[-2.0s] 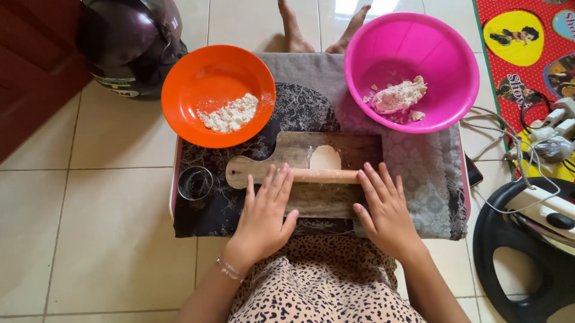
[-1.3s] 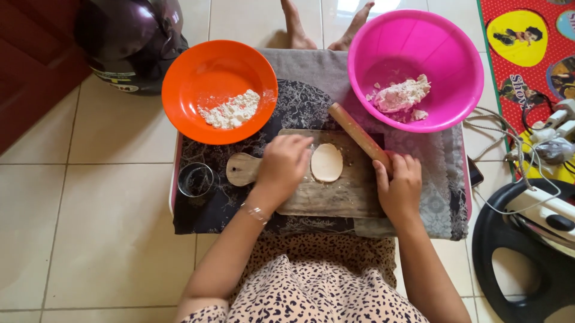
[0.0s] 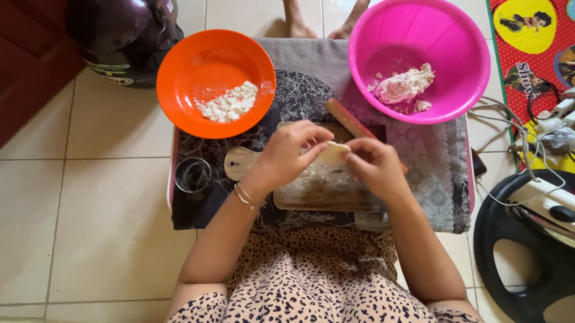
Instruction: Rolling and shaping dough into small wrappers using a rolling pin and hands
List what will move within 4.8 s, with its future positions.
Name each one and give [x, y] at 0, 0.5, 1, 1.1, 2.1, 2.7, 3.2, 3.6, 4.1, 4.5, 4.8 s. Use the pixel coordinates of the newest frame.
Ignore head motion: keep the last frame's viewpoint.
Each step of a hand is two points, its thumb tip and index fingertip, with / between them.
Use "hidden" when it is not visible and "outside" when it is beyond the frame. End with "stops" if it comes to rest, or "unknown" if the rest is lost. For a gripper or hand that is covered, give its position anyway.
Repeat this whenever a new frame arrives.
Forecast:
wooden rolling pin: [366, 135] [366, 135] [366, 135] [366, 135] [365, 135] [332, 171] [326, 156] [327, 153] [327, 164] [324, 146] [325, 146]
left hand: [325, 146]/[328, 139] [306, 159]/[318, 154] [323, 168]/[317, 146] [325, 168]/[318, 149] [313, 153]/[315, 136] [299, 179]/[300, 173] [304, 169]/[295, 135] [303, 167]/[296, 131] [304, 189]/[297, 152] [302, 154]/[294, 119] [302, 154]/[294, 118]
right hand: [346, 158]/[342, 148] [342, 167]/[337, 163] [348, 168]/[350, 150] [345, 167]/[349, 148] [377, 155]/[387, 137] [354, 176]/[355, 152] [349, 157]/[356, 128] [347, 152]/[354, 125] [349, 172]/[358, 141] [349, 140]/[353, 116] [349, 139]/[353, 114]

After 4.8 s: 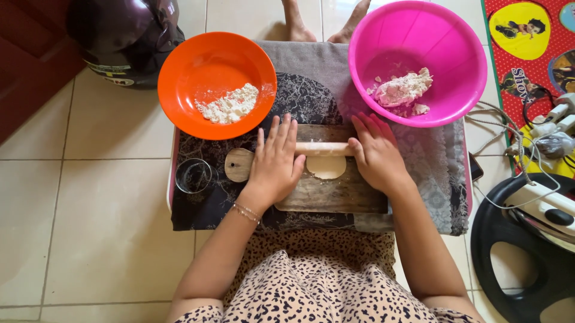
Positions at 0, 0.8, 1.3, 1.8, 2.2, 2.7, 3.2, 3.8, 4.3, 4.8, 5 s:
wooden rolling pin: [325, 149] [328, 166] [326, 146] [328, 169] [328, 168] [326, 150] [325, 172] [328, 164] [328, 178] [325, 157] [325, 150]
left hand: [303, 156]/[295, 121] [305, 190]/[297, 153] [305, 150]/[297, 117] [303, 195]/[296, 158] [306, 191]/[295, 154] [307, 155]/[297, 121] [302, 199]/[295, 163] [304, 182]/[295, 146] [303, 212]/[296, 176] [303, 169]/[294, 133] [302, 154]/[295, 120]
right hand: [349, 142]/[353, 118] [350, 177]/[359, 145] [349, 140]/[354, 118] [350, 185]/[362, 151] [348, 186]/[364, 151] [351, 152]/[359, 125] [351, 196]/[358, 164] [352, 176]/[360, 145] [354, 209]/[360, 177] [354, 162]/[360, 133] [355, 150]/[358, 125]

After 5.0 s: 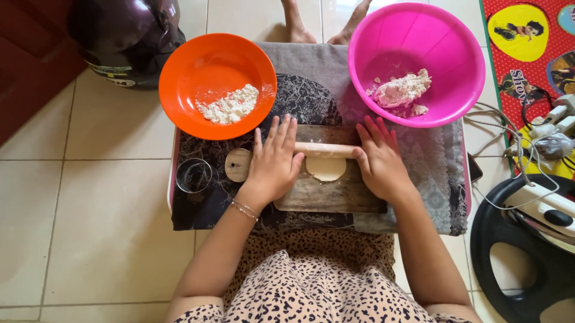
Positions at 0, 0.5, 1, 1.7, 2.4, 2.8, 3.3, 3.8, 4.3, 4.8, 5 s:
wooden rolling pin: [325, 150] [326, 146] [325, 169] [325, 144] [326, 152] [327, 172] [328, 165] [327, 145] [326, 172] [355, 147] [369, 140]
left hand: [302, 154]/[295, 120] [302, 146]/[295, 115] [300, 194]/[295, 158] [305, 148]/[295, 114] [304, 160]/[296, 126] [300, 200]/[294, 163] [303, 187]/[295, 147] [306, 152]/[296, 117] [300, 205]/[295, 166] [291, 163]/[288, 145] [321, 171]/[302, 146]
right hand: [355, 150]/[358, 126] [356, 141]/[357, 119] [353, 191]/[357, 160] [352, 143]/[357, 117] [351, 160]/[359, 131] [350, 200]/[361, 166] [350, 185]/[362, 151] [351, 150]/[361, 125] [349, 197]/[361, 167] [372, 173]/[382, 159] [378, 164]/[396, 154]

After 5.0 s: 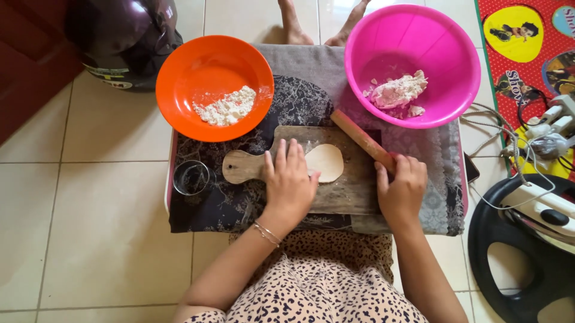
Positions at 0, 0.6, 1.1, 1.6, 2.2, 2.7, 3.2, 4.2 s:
left hand: [318, 173]/[299, 148] [309, 161]/[306, 145] [313, 160]/[303, 132] [312, 163]/[304, 131] [325, 173]/[317, 142] [332, 172]/[330, 141] [322, 163]/[314, 144] [315, 166]/[306, 140]
right hand: [375, 166]/[392, 156] [373, 163]/[393, 158] [374, 163]/[396, 159] [341, 155]/[337, 141] [334, 160]/[328, 156] [342, 167]/[340, 161] [342, 160]/[339, 147] [338, 160]/[338, 150]

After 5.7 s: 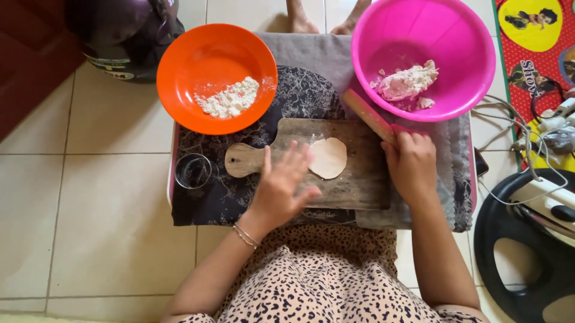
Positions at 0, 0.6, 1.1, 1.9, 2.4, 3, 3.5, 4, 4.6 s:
wooden rolling pin: [378, 125] [330, 153] [330, 171] [328, 144] [329, 158] [331, 176] [345, 151] [388, 132] [389, 132]
round metal ring cutter: [193, 170] [193, 170] [193, 170] [193, 170] [193, 170] [193, 170] [193, 170] [196, 171] [321, 155]
left hand: [323, 192]/[315, 154] [303, 170]/[301, 142] [304, 201]/[300, 174] [299, 159]/[297, 121] [300, 189]/[301, 154] [306, 224]/[299, 186] [238, 172]/[215, 151] [223, 174]/[175, 157] [334, 176]/[322, 132]
right hand: [380, 146]/[392, 129] [346, 160]/[345, 135] [350, 191]/[348, 166] [347, 146]/[348, 119] [350, 173]/[347, 145] [359, 196]/[357, 175] [361, 173]/[363, 159] [388, 152]/[403, 143] [392, 154]/[407, 142]

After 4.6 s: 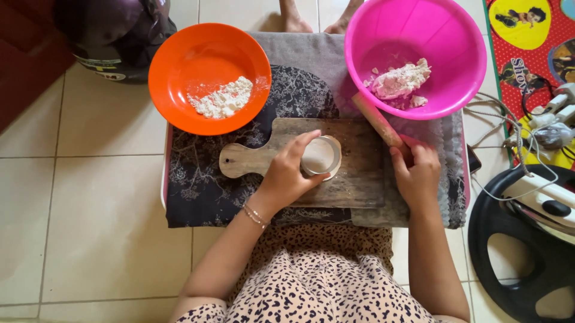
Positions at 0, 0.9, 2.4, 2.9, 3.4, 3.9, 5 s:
round metal ring cutter: [318, 155] [326, 153] [326, 157] [326, 157] [325, 156] [324, 156] [374, 136]
left hand: [331, 175]/[318, 132] [309, 154]/[315, 135] [314, 149]/[317, 139] [313, 150]/[314, 143] [292, 150]/[295, 144] [295, 150]/[298, 145] [314, 149]/[313, 134]
right hand: [388, 153]/[403, 141] [381, 152]/[377, 143] [343, 148]/[339, 139] [332, 169]/[342, 133] [318, 177]/[318, 136] [311, 170]/[324, 133] [353, 155]/[389, 113]

